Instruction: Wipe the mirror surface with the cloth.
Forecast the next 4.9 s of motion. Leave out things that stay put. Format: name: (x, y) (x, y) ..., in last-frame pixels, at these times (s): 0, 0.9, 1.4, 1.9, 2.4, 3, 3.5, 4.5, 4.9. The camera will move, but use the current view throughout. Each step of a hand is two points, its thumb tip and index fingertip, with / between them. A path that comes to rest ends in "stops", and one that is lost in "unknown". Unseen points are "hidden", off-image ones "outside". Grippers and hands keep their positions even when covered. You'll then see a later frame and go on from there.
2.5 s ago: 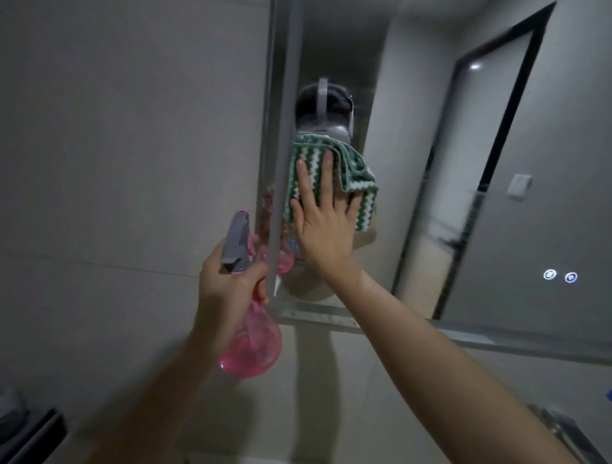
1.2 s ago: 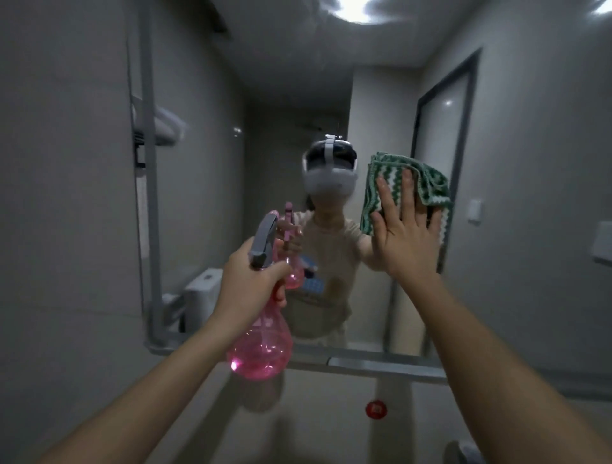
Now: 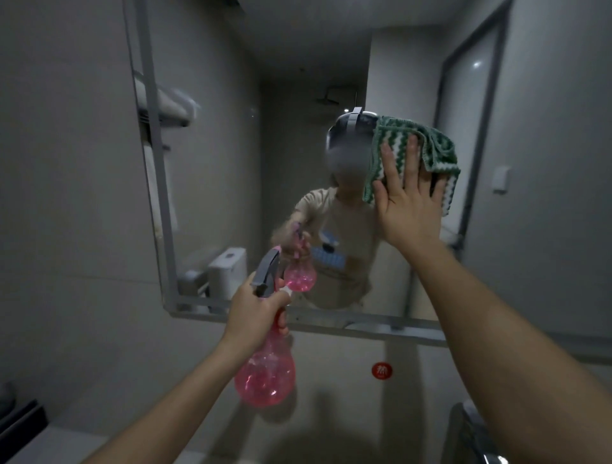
pink spray bottle: (266, 349) (263, 179) (236, 82) (248, 6) outside outside outside (417, 260) (396, 279)
green and white zigzag cloth: (411, 165) (405, 117) (380, 21) outside (396, 12) (505, 17) (542, 37) (561, 109) (549, 128)
left hand: (286, 299)/(281, 299) (286, 130)/(285, 124) (262, 26)/(269, 18) outside outside outside outside (438, 215)/(444, 214) (422, 238)/(412, 235)
right hand: (379, 181)/(392, 145) (366, 134)/(378, 89) (339, 33)/outside (343, 8)/outside (357, 19)/outside (467, 29)/outside (512, 39)/(508, 17) (508, 122)/(543, 75) (500, 139)/(529, 96)

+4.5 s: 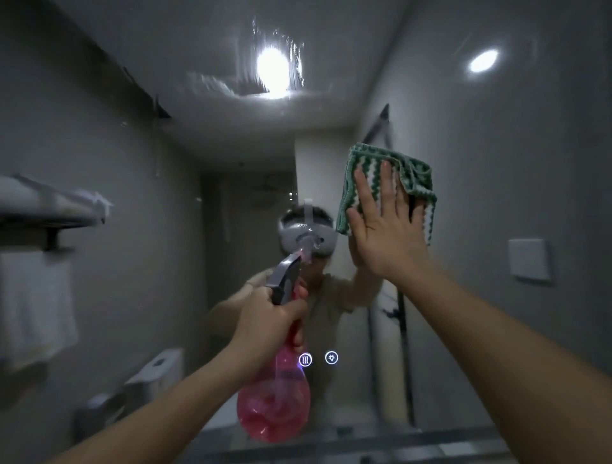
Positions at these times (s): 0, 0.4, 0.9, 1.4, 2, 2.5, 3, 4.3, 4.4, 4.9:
pink spray bottle: (277, 373) (235, 413) outside outside outside outside outside outside outside outside
green and white zigzag cloth: (388, 193) (385, 210) (315, 271) (109, 321) (5, 358) (88, 376) (225, 415) outside (2, 442) (197, 419)
left hand: (302, 309)/(300, 310) (268, 347)/(259, 344) (144, 387)/(137, 391) (10, 413)/outside outside outside outside outside outside outside
right hand: (350, 207)/(364, 166) (349, 223)/(361, 184) (279, 286)/(298, 245) (75, 352)/(79, 308) outside (63, 409)/(57, 369) (201, 447)/(196, 405) outside outside (174, 453)/(168, 410)

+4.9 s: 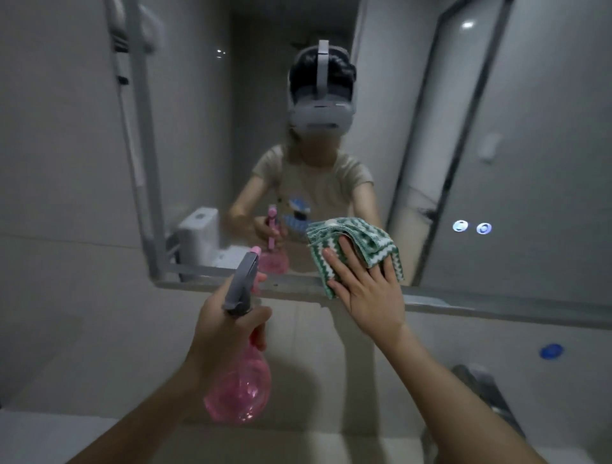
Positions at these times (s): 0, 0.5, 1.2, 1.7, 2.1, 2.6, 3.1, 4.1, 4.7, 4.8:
pink spray bottle: (241, 362) (358, 363) (363, 368) (361, 370) (337, 352) (227, 336) (267, 326) (360, 271) (447, 277) (452, 281)
green and white zigzag cloth: (353, 255) (455, 275) (477, 283) (479, 281) (458, 276) (321, 242) (335, 206) (485, 121) (541, 167) (547, 173)
left hand: (267, 315)/(263, 295) (378, 320)/(372, 308) (380, 319)/(384, 316) (378, 328)/(379, 320) (359, 314)/(353, 304) (252, 289)/(246, 280) (289, 275)/(280, 270) (401, 220)/(375, 220) (481, 232)/(458, 222) (477, 233)/(466, 225)
right hand: (331, 275)/(327, 244) (426, 292)/(440, 261) (440, 288)/(479, 252) (436, 288)/(486, 252) (418, 272)/(475, 254) (281, 254)/(318, 215) (307, 230)/(316, 178) (442, 132)/(496, 74) (501, 180)/(551, 127) (505, 185)/(556, 134)

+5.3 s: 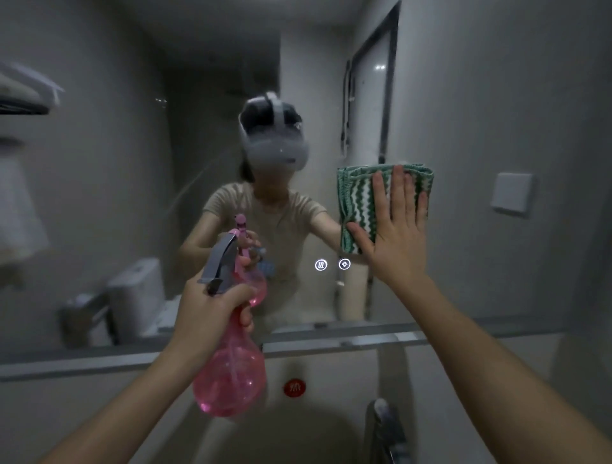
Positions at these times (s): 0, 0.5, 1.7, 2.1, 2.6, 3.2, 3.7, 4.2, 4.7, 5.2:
pink spray bottle: (231, 349) (267, 400) (141, 433) (176, 357) (264, 311) (176, 269) outside (66, 310) (264, 242) (108, 261)
green and white zigzag cloth: (384, 208) (396, 276) (225, 303) (249, 213) (391, 154) (312, 115) (138, 186) (244, 126) (407, 112) (293, 82)
left hand: (257, 288)/(247, 294) (290, 338)/(284, 340) (178, 362)/(170, 371) (204, 288)/(194, 305) (278, 253)/(279, 258) (204, 210)/(199, 205) (21, 259)/outside (95, 231)/(96, 207) (284, 173)/(293, 156) (135, 182)/(136, 171)
right hand: (350, 214)/(382, 171) (363, 280)/(401, 246) (197, 323)/(200, 283) (222, 230)/(228, 186) (361, 163)/(378, 120) (270, 113)/(304, 60) (105, 208)/(107, 155) (216, 146)/(216, 96) (378, 118)/(395, 69) (247, 83)/(278, 28)

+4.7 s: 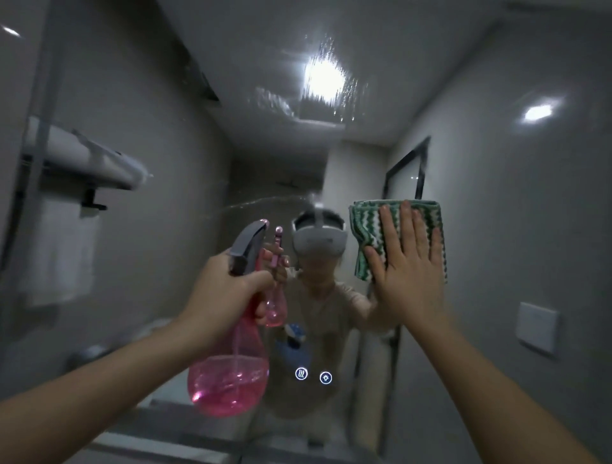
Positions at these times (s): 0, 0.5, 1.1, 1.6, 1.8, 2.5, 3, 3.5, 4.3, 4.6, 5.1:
pink spray bottle: (234, 344) (104, 336) outside (46, 328) (135, 328) (126, 407) outside outside (52, 186) (124, 198) (197, 191)
green and white zigzag cloth: (397, 241) (298, 208) (106, 265) (224, 184) (305, 189) (318, 272) (133, 297) (55, 286) (268, 131) (323, 161) (364, 134)
left hand: (269, 283)/(277, 272) (151, 272)/(154, 264) outside (91, 264)/(96, 244) (186, 266)/(183, 255) (175, 332)/(172, 339) outside outside (82, 139)/(78, 130) (154, 151)/(154, 144) (232, 149)/(241, 135)
right hand: (370, 243)/(388, 206) (263, 204)/(293, 171) (73, 283)/(86, 241) (194, 194)/(205, 157) (277, 192)/(294, 154) (284, 271)/(316, 238) (96, 302)/(127, 264) (18, 307)/(31, 267) (240, 129)/(254, 90) (296, 158)/(316, 124) (334, 124)/(360, 88)

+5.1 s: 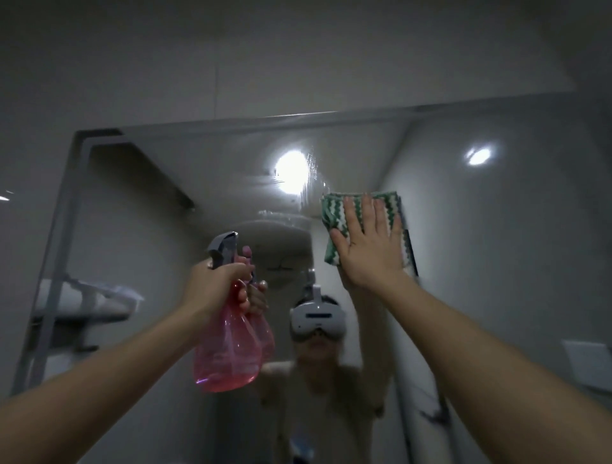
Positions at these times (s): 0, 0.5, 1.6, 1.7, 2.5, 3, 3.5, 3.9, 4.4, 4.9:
pink spray bottle: (228, 330) (222, 320) (225, 338) (224, 342) (226, 345) (180, 382) (156, 406) (76, 455) (95, 411) (235, 365)
green and white zigzag cloth: (365, 229) (340, 196) (279, 194) (282, 189) (314, 190) (315, 211) (316, 227) (195, 337) (226, 264) (327, 216)
left hand: (254, 278)/(261, 262) (244, 267)/(251, 251) (244, 283)/(249, 273) (246, 288)/(253, 278) (243, 294)/(249, 292) (217, 317)/(222, 313) (198, 335)/(200, 329) (129, 369)/(125, 367) (144, 334)/(145, 322) (265, 302)/(269, 287)
right hand: (336, 227)/(350, 192) (312, 194)/(326, 162) (250, 198)/(256, 165) (255, 193)/(260, 161) (285, 191)/(300, 159) (286, 212)/(299, 178) (285, 230)/(302, 195) (154, 369)/(177, 324) (198, 275)/(198, 238) (303, 218)/(311, 184)

